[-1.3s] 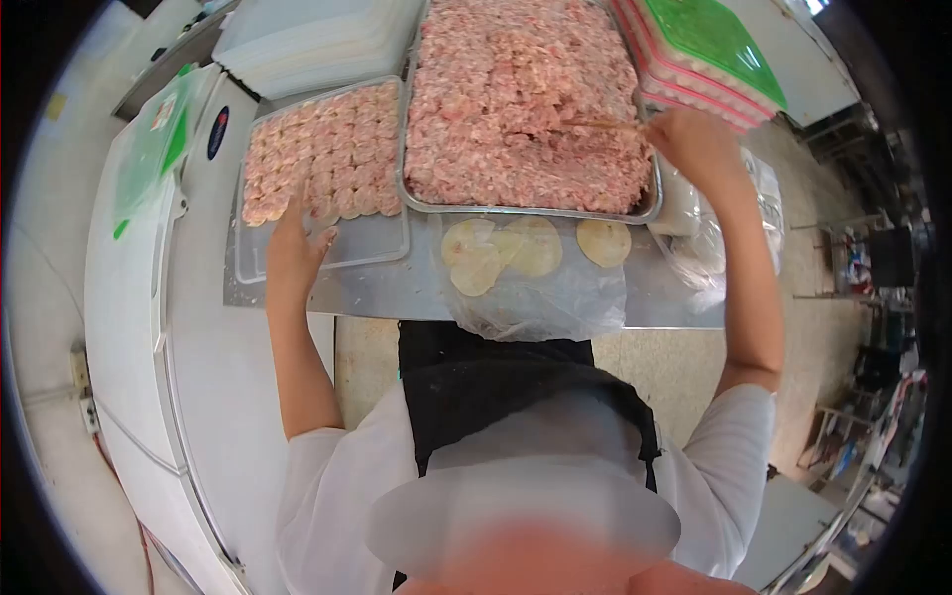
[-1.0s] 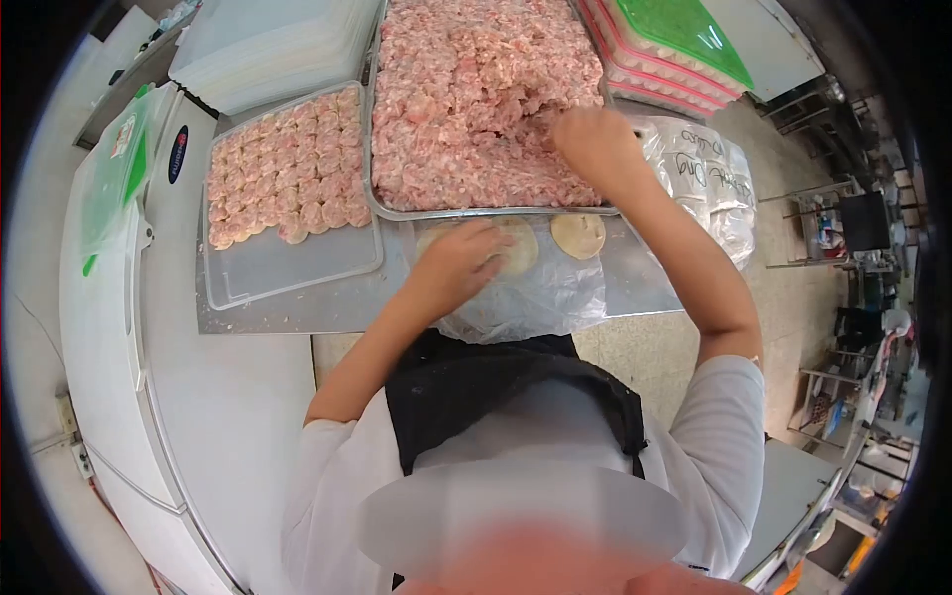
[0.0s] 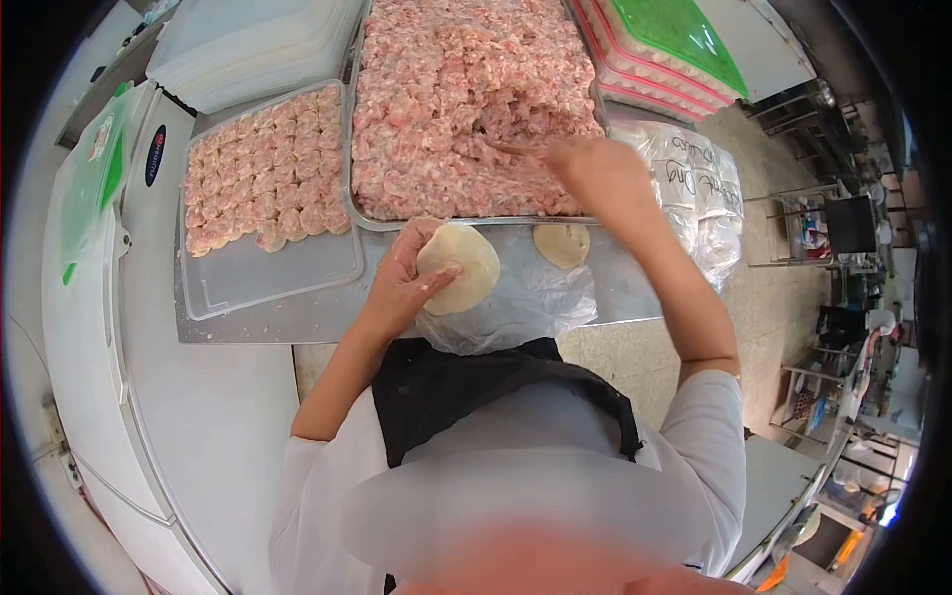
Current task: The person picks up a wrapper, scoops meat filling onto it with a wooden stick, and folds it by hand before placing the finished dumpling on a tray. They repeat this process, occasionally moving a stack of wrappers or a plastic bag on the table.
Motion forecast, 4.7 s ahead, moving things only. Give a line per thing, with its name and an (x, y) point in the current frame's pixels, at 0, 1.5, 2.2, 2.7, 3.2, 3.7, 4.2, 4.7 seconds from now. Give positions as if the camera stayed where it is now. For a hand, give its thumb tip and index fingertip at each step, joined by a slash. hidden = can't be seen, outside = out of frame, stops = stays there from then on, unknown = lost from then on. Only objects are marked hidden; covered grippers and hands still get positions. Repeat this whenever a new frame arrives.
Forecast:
wooden filling stick: (516, 147) (541, 121) (455, 128) (533, 190) (533, 160) (546, 170) (534, 158) (517, 178)
round dumpling wrapper: (457, 268) (449, 127) (402, 127) (450, 177) (451, 136) (466, 153) (441, 139) (425, 170)
left hand: (441, 248)/(449, 239) (419, 115)/(438, 92) (342, 82)/(403, 71) (488, 212)/(491, 137) (468, 153)/(448, 113) (493, 181)/(468, 108) (468, 169)/(439, 111) (461, 207)/(439, 139)
right hand: (559, 160)/(561, 159) (573, 147)/(567, 151) (548, 186)/(544, 152) (598, 244)/(590, 237) (602, 215)/(602, 192) (607, 215)/(602, 191) (585, 189)/(586, 170) (592, 221)/(587, 189)

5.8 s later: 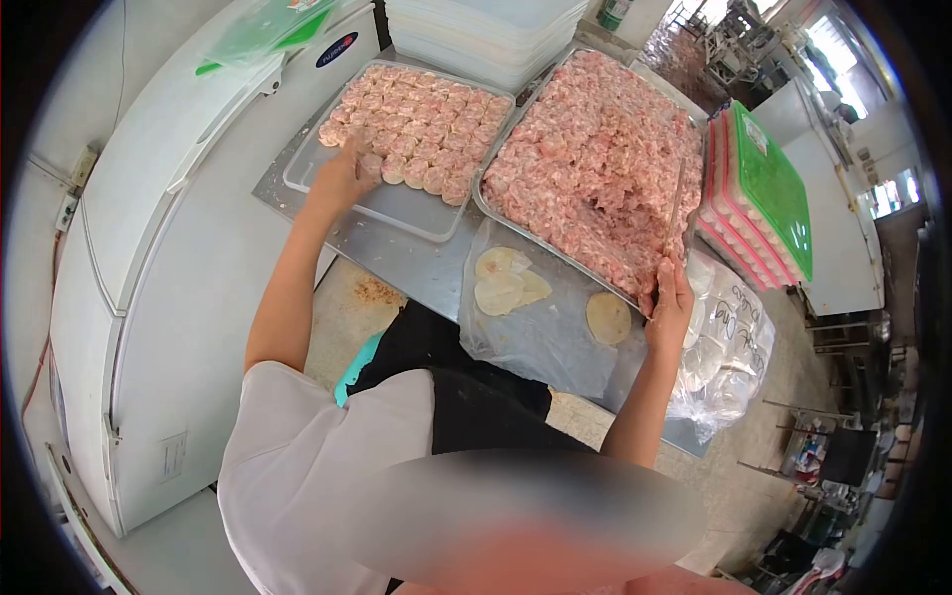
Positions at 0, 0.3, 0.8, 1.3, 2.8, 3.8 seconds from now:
wooden filling stick: (677, 216) (673, 205) (683, 216) (633, 246) (603, 222) (659, 243)
round dumpling wrapper: (498, 293) (498, 293) (519, 287) (547, 285) (537, 265) (625, 233)
left hand: (371, 184)/(357, 134) (376, 170)/(367, 123) (510, 297)/(523, 277) (527, 276)/(536, 266) (538, 260)/(544, 260) (610, 206)/(632, 216)
right hand: (665, 261)/(657, 246) (652, 263)/(654, 246) (709, 238)/(715, 245) (667, 275)/(669, 280) (615, 256)/(624, 266) (654, 256)/(645, 247)

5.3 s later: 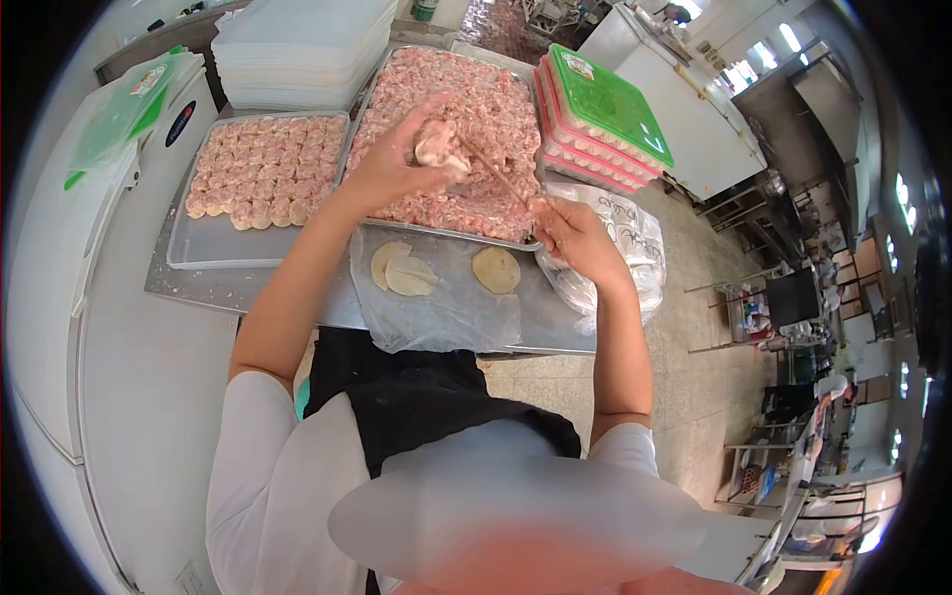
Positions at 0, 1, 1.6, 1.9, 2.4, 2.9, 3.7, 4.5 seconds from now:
wooden filling stick: (498, 174) (459, 190) (451, 185) (492, 159) (441, 173) (511, 166) (524, 163) (509, 153)
round dumpling wrapper: (439, 149) (431, 170) (405, 177) (409, 172) (405, 164) (193, 212) (226, 220) (226, 220)
left hand: (451, 162)/(447, 104) (437, 200)/(435, 174) (416, 209)/(417, 178) (426, 197)/(426, 159) (421, 185)/(409, 145) (202, 221)/(186, 193) (249, 226)/(239, 190) (410, 264)/(415, 252)
right hand: (534, 205)/(523, 212) (513, 218)/(512, 200) (499, 222)/(500, 206) (549, 193)/(547, 183) (498, 202)/(502, 194) (515, 200)/(496, 198) (535, 190)/(533, 185) (545, 163)/(547, 164)

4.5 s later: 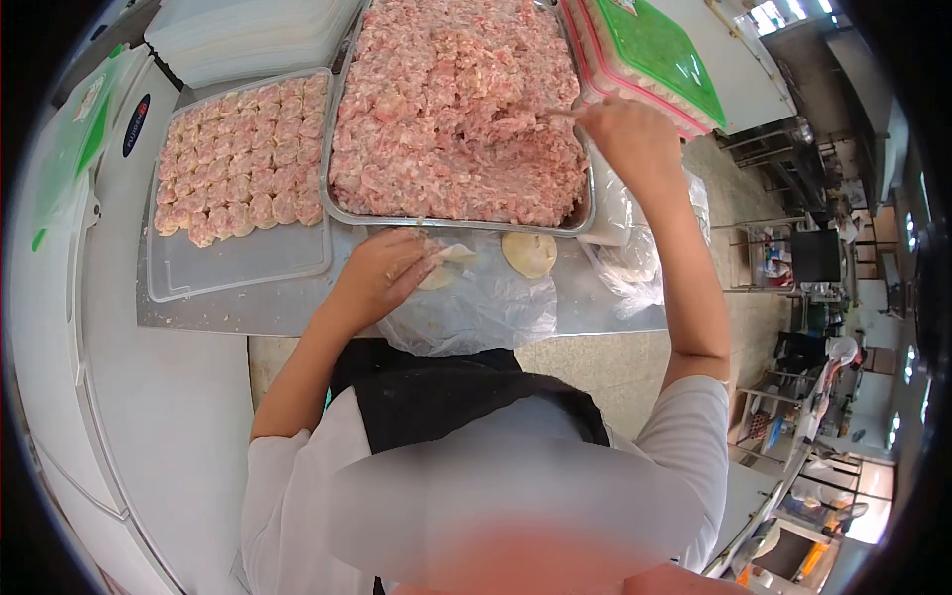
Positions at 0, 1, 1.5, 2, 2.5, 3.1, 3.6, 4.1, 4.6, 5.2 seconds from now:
wooden filling stick: (547, 115) (497, 185) (512, 192) (509, 145) (485, 170) (510, 158) (545, 186) (487, 179) (491, 168) (553, 141)
round dumpling wrapper: (443, 260) (432, 264) (428, 240) (455, 114) (365, 116) (435, 139) (481, 171) (440, 151) (455, 155) (448, 147)
left hand: (430, 270)/(435, 252) (413, 248)/(428, 235) (406, 228)/(421, 210) (385, 83)/(446, 70) (290, 107)/(348, 74) (370, 90)/(435, 78) (494, 169)/(507, 84) (468, 185)/(459, 155) (480, 199)/(476, 135) (484, 171)/(474, 112)
right hand: (596, 131)/(597, 132) (518, 198)/(522, 202) (526, 202)/(535, 204) (529, 175)/(529, 161) (518, 188)/(534, 194) (576, 218)/(579, 202) (601, 242)/(586, 229) (545, 228)/(541, 205) (543, 228)/(540, 210) (607, 196)/(603, 182)

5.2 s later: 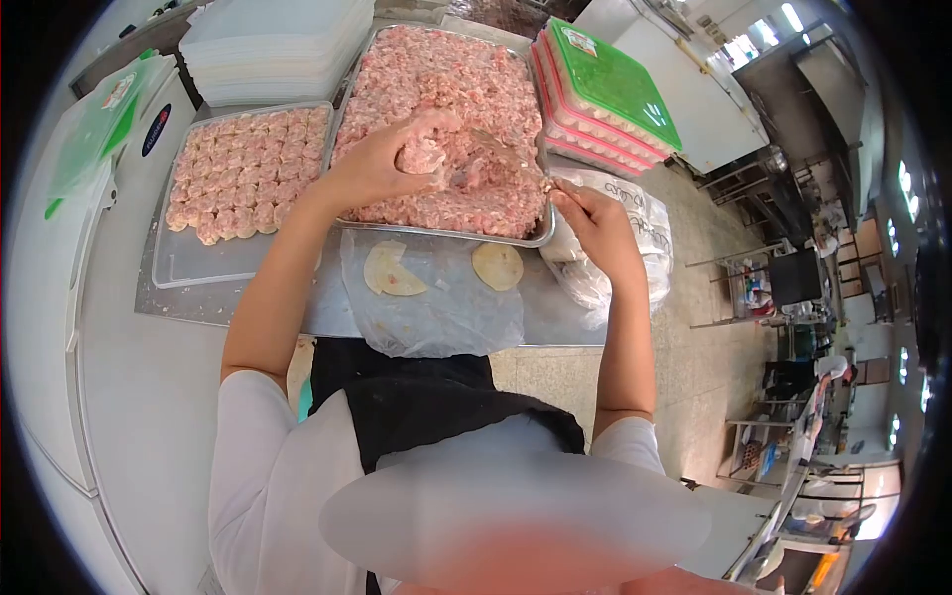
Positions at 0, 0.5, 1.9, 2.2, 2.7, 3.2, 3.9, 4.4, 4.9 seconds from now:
wooden filling stick: (510, 159) (465, 170) (518, 155) (534, 166) (492, 186) (496, 184) (466, 179) (466, 196) (524, 172)
round dumpling wrapper: (421, 155) (403, 163) (190, 235) stops
round dumpling wrapper: (390, 269) (390, 269) (390, 269) (390, 269) (408, 273) (409, 270) (404, 257) (432, 277) (444, 177)
left hand: (448, 172)/(442, 130) (418, 204)/(420, 147) (200, 238)/(175, 191) (274, 244)/(270, 212) (396, 280)/(401, 268) (400, 257)/(406, 257) (388, 266)/(405, 243) (415, 280)/(438, 261) (442, 153)/(458, 148)
right hand: (557, 201)/(555, 193) (531, 204)/(529, 187) (515, 206)/(504, 201) (553, 173)/(564, 174) (541, 193)/(545, 199) (540, 202)/(544, 202) (495, 191)/(496, 195) (483, 207)/(491, 212) (538, 182)/(527, 205)

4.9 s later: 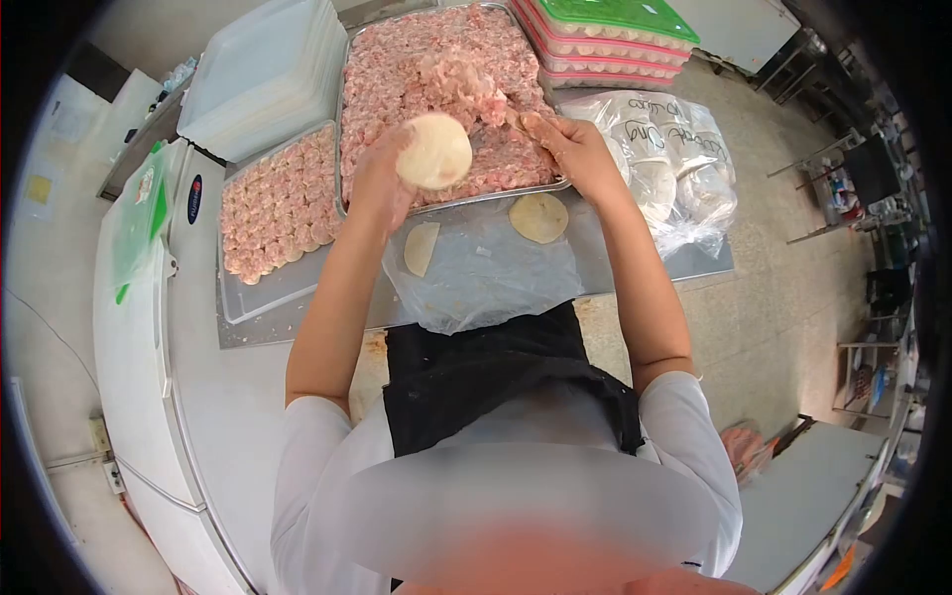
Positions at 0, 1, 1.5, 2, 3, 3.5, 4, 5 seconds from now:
wooden filling stick: (509, 116) (433, 119) (458, 161) (513, 132) (431, 119) (499, 103) (512, 88) (501, 98)
round dumpling wrapper: (433, 150) (378, 123) (401, 144) (403, 125) (324, 152) (219, 294) (225, 279) (229, 276)
left hand: (413, 130)/(434, 119) (345, 101)/(367, 93) (421, 173)/(418, 137) (427, 144)/(416, 101) (349, 162)/(340, 135) (227, 297)/(208, 278) (235, 281)/(210, 256) (243, 287)/(217, 249)
right hand: (525, 122)/(528, 149) (492, 136)/(498, 136) (507, 183)/(500, 175) (559, 150)/(559, 144) (482, 146)/(476, 134) (525, 145)/(517, 136) (531, 143)/(519, 135) (514, 143)/(510, 131)

